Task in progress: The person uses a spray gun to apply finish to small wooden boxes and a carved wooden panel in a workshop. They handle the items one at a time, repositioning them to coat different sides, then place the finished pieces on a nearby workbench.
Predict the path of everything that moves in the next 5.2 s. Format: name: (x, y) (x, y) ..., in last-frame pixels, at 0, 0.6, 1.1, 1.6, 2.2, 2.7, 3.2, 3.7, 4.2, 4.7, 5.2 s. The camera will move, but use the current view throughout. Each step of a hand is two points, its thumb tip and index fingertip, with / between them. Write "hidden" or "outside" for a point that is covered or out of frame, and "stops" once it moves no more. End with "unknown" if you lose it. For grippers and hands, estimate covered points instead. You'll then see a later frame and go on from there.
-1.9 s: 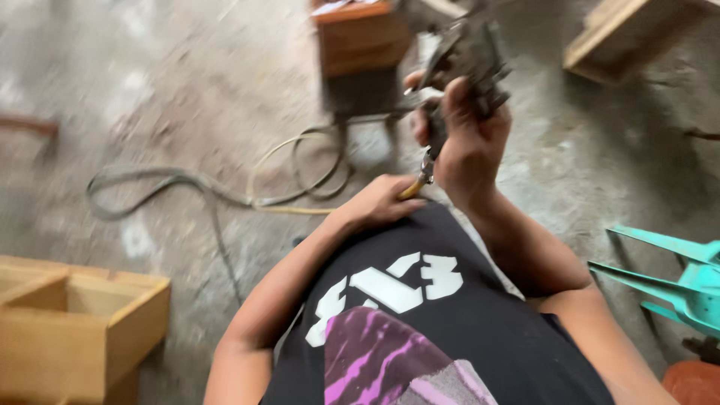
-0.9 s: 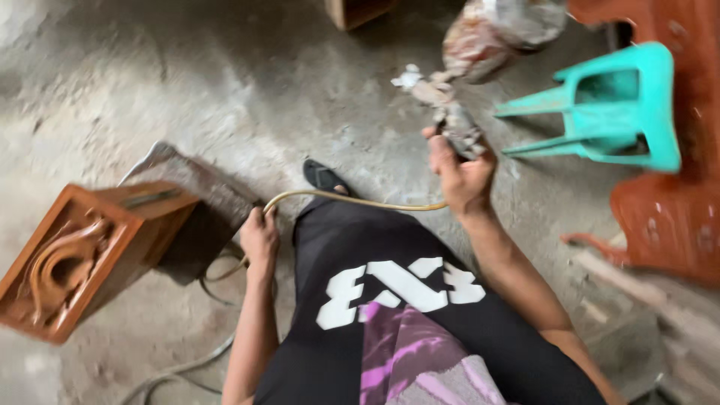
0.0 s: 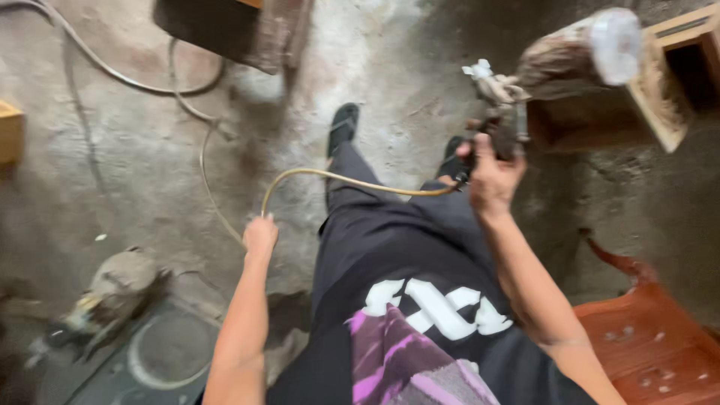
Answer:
metal spray gun with paint cup: (506, 104) (525, 74) (523, 82) (536, 65) (536, 65) (536, 65) (536, 65) (536, 65) (536, 65) (536, 65) hidden
yellowish air hose: (309, 172) (372, 120) stops
left hand: (269, 212)/(262, 222) (438, 151)/(431, 136) (439, 175)/(432, 167) (494, 136)/(508, 144) (468, 238)/(462, 246) (495, 318)/(490, 311) (456, 320)/(449, 311) (259, 287)/(261, 276) (169, 160)/(174, 141) outside outside
right hand: (479, 136)/(477, 129) (517, 78)/(519, 78) (511, 80)/(513, 84) (519, 146)/(535, 128) (661, 276)/(701, 299) (662, 306)/(711, 329) (531, 329)/(536, 332) (362, 262)/(369, 256) (291, 151)/(297, 147) outside outside

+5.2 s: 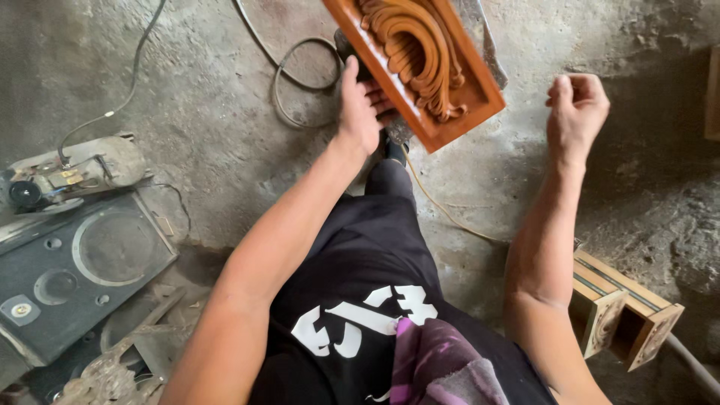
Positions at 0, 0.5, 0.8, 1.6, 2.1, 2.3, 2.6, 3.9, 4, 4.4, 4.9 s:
varnished carved wooden drawer: (414, 62) (373, 90) (379, 100) (160, 1) outside outside outside outside outside outside outside
left hand: (349, 63)/(388, 80) (290, 119)/(330, 121) (283, 116)/(321, 116) outside outside outside outside unknown
right hand: (559, 77)/(555, 84) (459, 21)/(463, 42) (438, 6)/(432, 32) outside outside outside outside outside outside outside outside

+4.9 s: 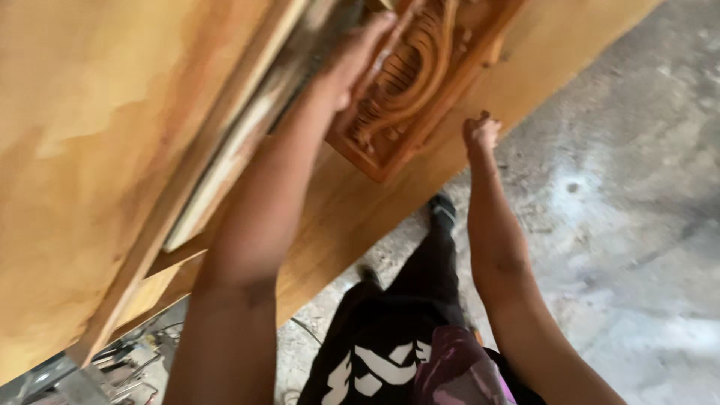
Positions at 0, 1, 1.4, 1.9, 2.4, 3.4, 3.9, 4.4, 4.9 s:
varnished carved wooden drawer: (416, 73) (399, 97) (399, 97) (399, 97) (399, 97) hidden hidden hidden hidden
left hand: (387, 24)/(386, 43) (312, 98)/(304, 64) (317, 272)/(326, 244) (329, 382)/(358, 375) outside outside outside outside outside
right hand: (480, 118)/(486, 113) (485, 266)/(500, 250) (400, 338)/(421, 316) outside/(326, 393) outside outside outside outside outside

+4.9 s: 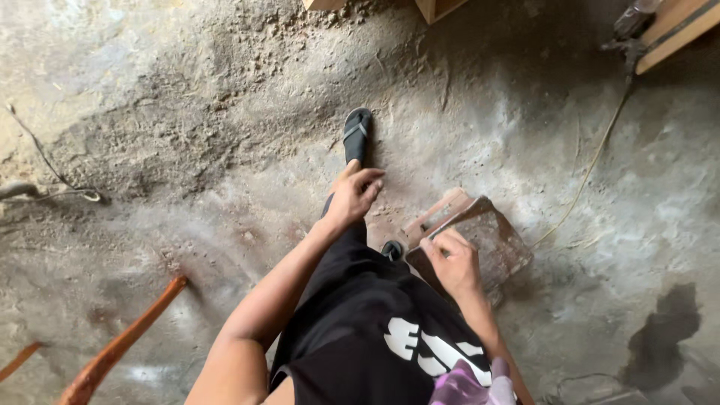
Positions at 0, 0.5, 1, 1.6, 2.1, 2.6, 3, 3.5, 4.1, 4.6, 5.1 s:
right hand: (424, 241)/(434, 246) (423, 157)/(425, 149) (435, 75)/(437, 71) outside outside outside (539, 90)/(522, 60) (710, 147)/(698, 135) outside outside outside

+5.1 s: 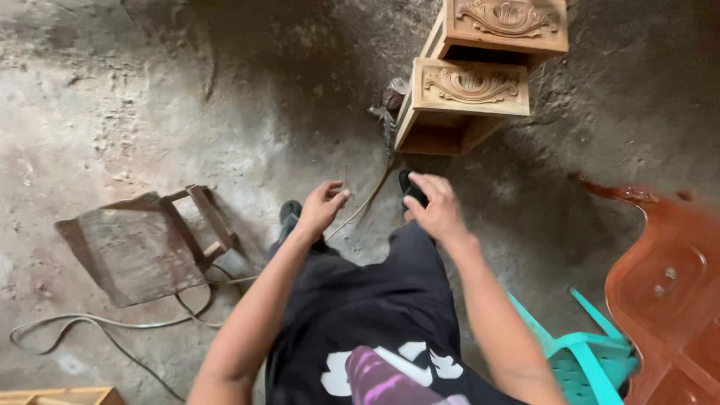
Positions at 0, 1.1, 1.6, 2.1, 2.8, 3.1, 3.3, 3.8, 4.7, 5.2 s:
metal spray gun with paint cup: (389, 107) (326, 186) outside outside outside outside outside outside outside outside
unfinished carved wooden drawer: (461, 107) (461, 131) (453, 216) (198, 231) (110, 255) (127, 241) (116, 218) (99, 215) outside outside
left hand: (347, 193)/(339, 182) (338, 197)/(335, 190) outside outside outside outside outside outside outside outside
right hand: (406, 199)/(413, 173) (469, 159)/(465, 128) (438, 243)/(442, 226) (225, 261)/(207, 258) (67, 291)/(38, 292) (84, 278)/(53, 276) (100, 260)/(71, 259) (73, 248)/(42, 243) outside outside

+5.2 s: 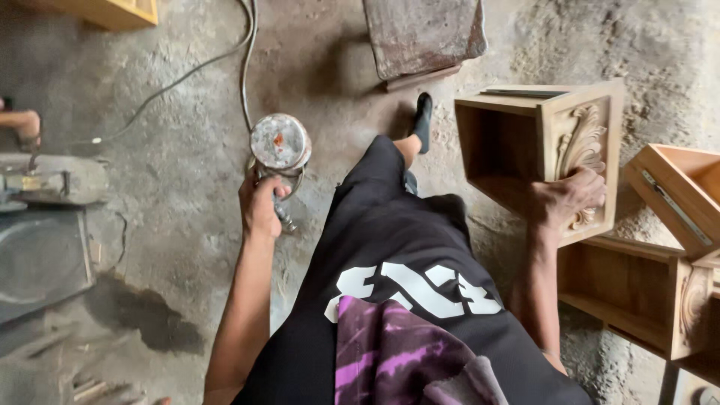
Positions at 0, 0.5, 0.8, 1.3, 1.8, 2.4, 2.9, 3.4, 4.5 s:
metal spray gun with paint cup: (277, 152) (276, 130) (259, 123) (202, 61) outside outside (303, 92) (259, 106) outside
unfinished carved wooden drawer: (540, 158) (514, 152) (497, 102) outside outside outside stops
left hand: (274, 178)/(271, 157) (275, 161)/(274, 151) (262, 156)/(260, 150) (210, 91)/(205, 87) (190, 11)/(192, 7) outside (199, 104)/(231, 75) (234, 146)/(252, 144) (295, 6)/(306, 25)
right hand: (557, 190)/(572, 176) (535, 183)/(555, 172) (519, 130)/(533, 110) outside outside (282, 40)/outside (262, 125)/(285, 90) (187, 129)/(214, 106) outside

